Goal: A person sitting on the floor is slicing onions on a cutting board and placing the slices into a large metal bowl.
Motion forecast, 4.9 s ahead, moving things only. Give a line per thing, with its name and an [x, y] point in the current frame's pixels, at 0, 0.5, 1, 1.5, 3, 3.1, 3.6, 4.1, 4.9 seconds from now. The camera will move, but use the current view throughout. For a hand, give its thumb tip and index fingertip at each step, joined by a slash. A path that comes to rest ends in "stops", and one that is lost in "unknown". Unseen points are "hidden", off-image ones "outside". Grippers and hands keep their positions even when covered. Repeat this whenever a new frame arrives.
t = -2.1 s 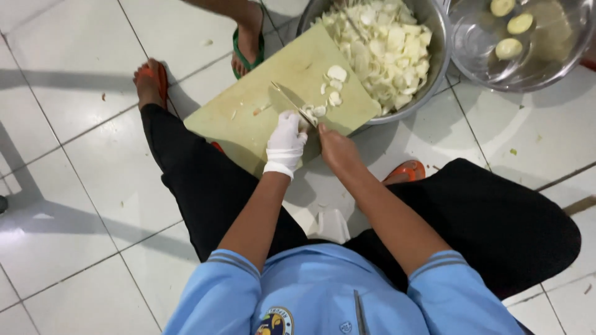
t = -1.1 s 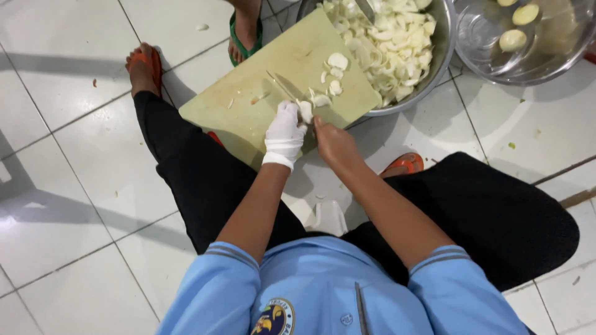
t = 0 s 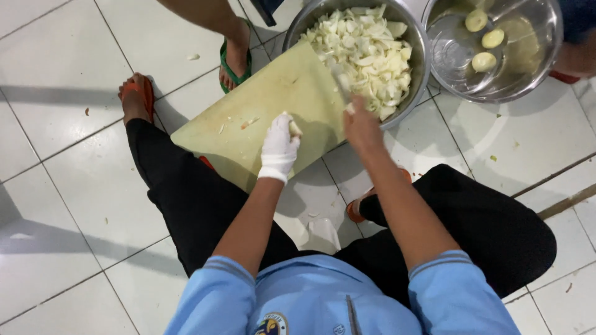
kitchen knife: [343, 95] [295, 110] [298, 110] [296, 110] [295, 113] [299, 113] [296, 112] [294, 112] [290, 112]
peeled onion piece: [292, 127] [298, 118] [301, 117] [296, 120] [294, 118] stops
left hand: [297, 138]/[292, 122] [299, 131]/[296, 118] [301, 130]/[296, 125] [299, 129]/[296, 122] [297, 129]/[293, 124] [297, 128]/[291, 122] [293, 129]/[290, 124] [294, 127]/[290, 124] [295, 125]/[290, 121]
right hand: [348, 113]/[354, 99] [317, 142]/[317, 131] [317, 139]/[319, 134] [316, 140]/[318, 130] [314, 134]/[316, 132] [315, 142]/[316, 130] [316, 144]/[318, 135] [312, 146]/[315, 138] [303, 126]/[308, 138]

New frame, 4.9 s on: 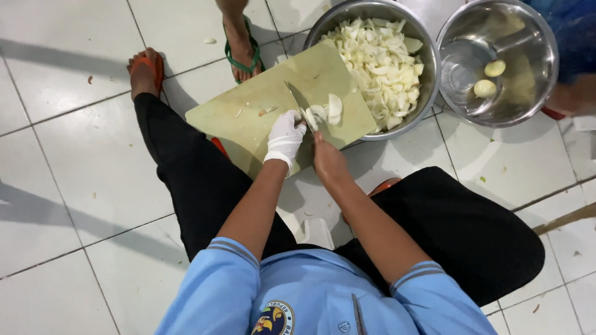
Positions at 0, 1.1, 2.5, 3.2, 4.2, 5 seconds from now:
kitchen knife: [304, 112] [362, 98] [435, 129] [384, 163] [284, 118] [279, 126]
peeled onion: [484, 88] [484, 88] [397, 103] [272, 186] [271, 142] [258, 145]
left hand: [304, 125]/[300, 122] [292, 186]/[284, 144] [281, 195]/[261, 158] [284, 194]/[281, 170] [279, 139]/[269, 135] [282, 137]/[273, 136]
right hand: [316, 126]/[316, 140] [360, 109]/[355, 114] [463, 140]/[457, 135] [433, 175]/[418, 169] [304, 151]/[307, 139] [298, 159]/[303, 152]

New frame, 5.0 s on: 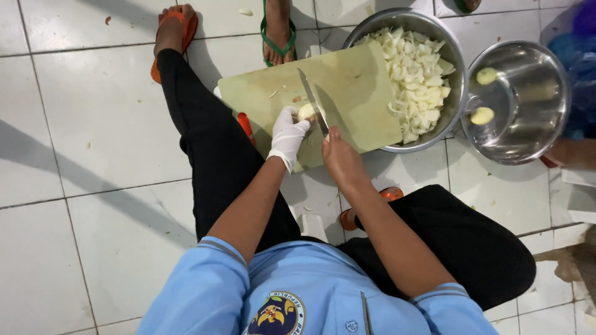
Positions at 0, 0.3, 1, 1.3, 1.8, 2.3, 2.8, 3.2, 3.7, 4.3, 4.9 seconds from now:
kitchen knife: [315, 104] [311, 109] [310, 105] [332, 109] [377, 126] [363, 120] [365, 120] [360, 124] [356, 120] [352, 119] [359, 118]
peeled onion: [306, 114] [315, 121] [310, 137] [320, 123] [368, 128] stops
onion half: hidden hidden [336, 110] [336, 110] [358, 102] [363, 126] [369, 130] [367, 138] [365, 129] [374, 126] [370, 131]
left hand: [314, 117]/[303, 115] [313, 123]/[305, 118] [297, 137]/[297, 121] [303, 122]/[306, 96] [341, 112]/[351, 99] [345, 137]/[346, 126] [348, 141]/[349, 129] [343, 151]/[344, 136] [349, 140]/[345, 127] [351, 140]/[352, 131] [348, 140]/[347, 134]
right hand: [327, 141]/[332, 136] [325, 128]/[321, 140] [326, 136]/[329, 127] [342, 142]/[343, 130] [371, 153]/[369, 149] [370, 156]/[369, 147] [373, 149]/[369, 145] [371, 157]/[369, 147] [362, 157]/[360, 149] [363, 149]/[357, 148] [371, 138]/[360, 156]

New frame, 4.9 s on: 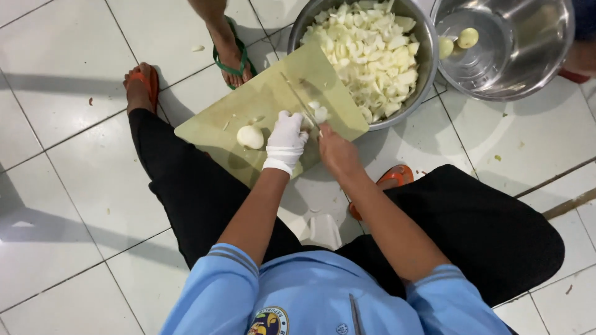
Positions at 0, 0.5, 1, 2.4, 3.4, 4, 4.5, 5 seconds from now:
kitchen knife: [304, 107] [300, 105] [298, 103] [304, 102] [301, 101] [294, 107] [296, 101] [290, 103]
onion half: [304, 121] [305, 116] [301, 115] [297, 114] [293, 117] [292, 117] [291, 116] [288, 115]
left hand: [304, 132]/[300, 126] [302, 129]/[300, 121] [301, 126]/[299, 121] [302, 126]/[297, 122] [295, 127]/[295, 124] [295, 125]/[293, 122] [295, 125]/[293, 121] [294, 124]/[288, 118]
right hand: [321, 123]/[323, 143] [316, 138]/[322, 130] [318, 129]/[318, 130] [321, 131]/[324, 121] [317, 133]/[319, 119] [307, 124]/[311, 130] [314, 133]/[318, 117] [311, 132]/[315, 122]

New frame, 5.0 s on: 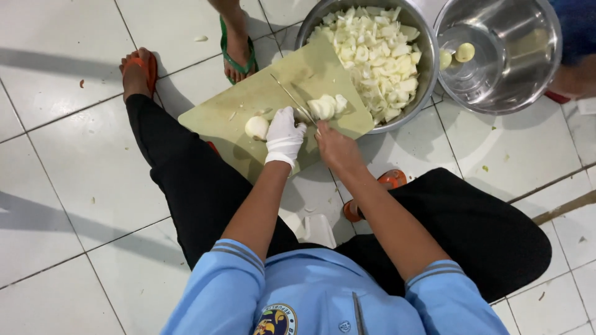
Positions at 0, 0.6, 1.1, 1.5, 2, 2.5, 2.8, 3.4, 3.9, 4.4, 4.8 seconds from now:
kitchen knife: [299, 105] [303, 108] [301, 105] [294, 108] [300, 108] [352, 97] [323, 96] [305, 116] [302, 110] [301, 106] [300, 105]
peeled onion: [257, 128] [257, 128] [257, 128] [257, 128] [257, 128] [265, 126] [294, 120] [296, 121] [300, 120] stops
pile of onion slices: [327, 106] [327, 106] [327, 106] [327, 106] [327, 106] [362, 90] hidden hidden hidden hidden hidden
left hand: [301, 125]/[296, 119] [302, 125]/[301, 123] [302, 120]/[297, 116] [299, 122]/[293, 119] [299, 122]/[295, 119] [268, 141]/[262, 128] [298, 114]/[293, 126] [300, 134]/[300, 120] [299, 132]/[301, 123] stops
right hand: [317, 135]/[321, 126] [322, 133]/[322, 125] [326, 143]/[319, 129] [316, 138]/[317, 131] [311, 135]/[314, 123] [365, 120]/[369, 111] [332, 126]/[338, 116] [323, 149]/[323, 141] [324, 127]/[319, 140] [321, 130]/[319, 136] [323, 133]/[321, 135]

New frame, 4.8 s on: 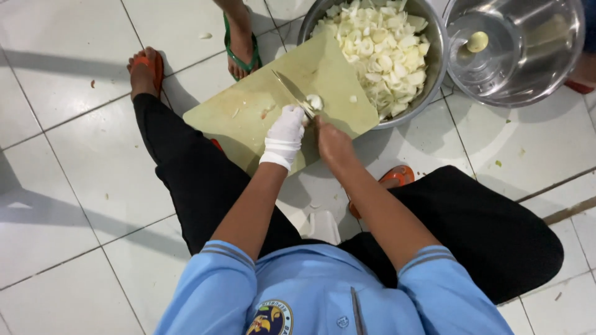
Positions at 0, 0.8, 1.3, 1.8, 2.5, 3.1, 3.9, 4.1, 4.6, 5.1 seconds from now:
kitchen knife: [299, 100] [295, 106] [303, 107] [299, 107] [295, 106] [295, 105] [295, 104] [300, 110] [329, 96] [315, 101]
pile of onion slices: [315, 102] [315, 102] [315, 102] [315, 102] [315, 102] [315, 102] [315, 102] [315, 102] [341, 95] [344, 85]
right hand: [323, 127]/[321, 129] [316, 123]/[313, 136] [323, 121]/[324, 131] [318, 123]/[320, 130] [316, 125]/[318, 130] [317, 135]/[316, 124] [312, 128]/[316, 132] [322, 137]/[319, 125] [340, 125]/[338, 113] [334, 138]/[335, 135]

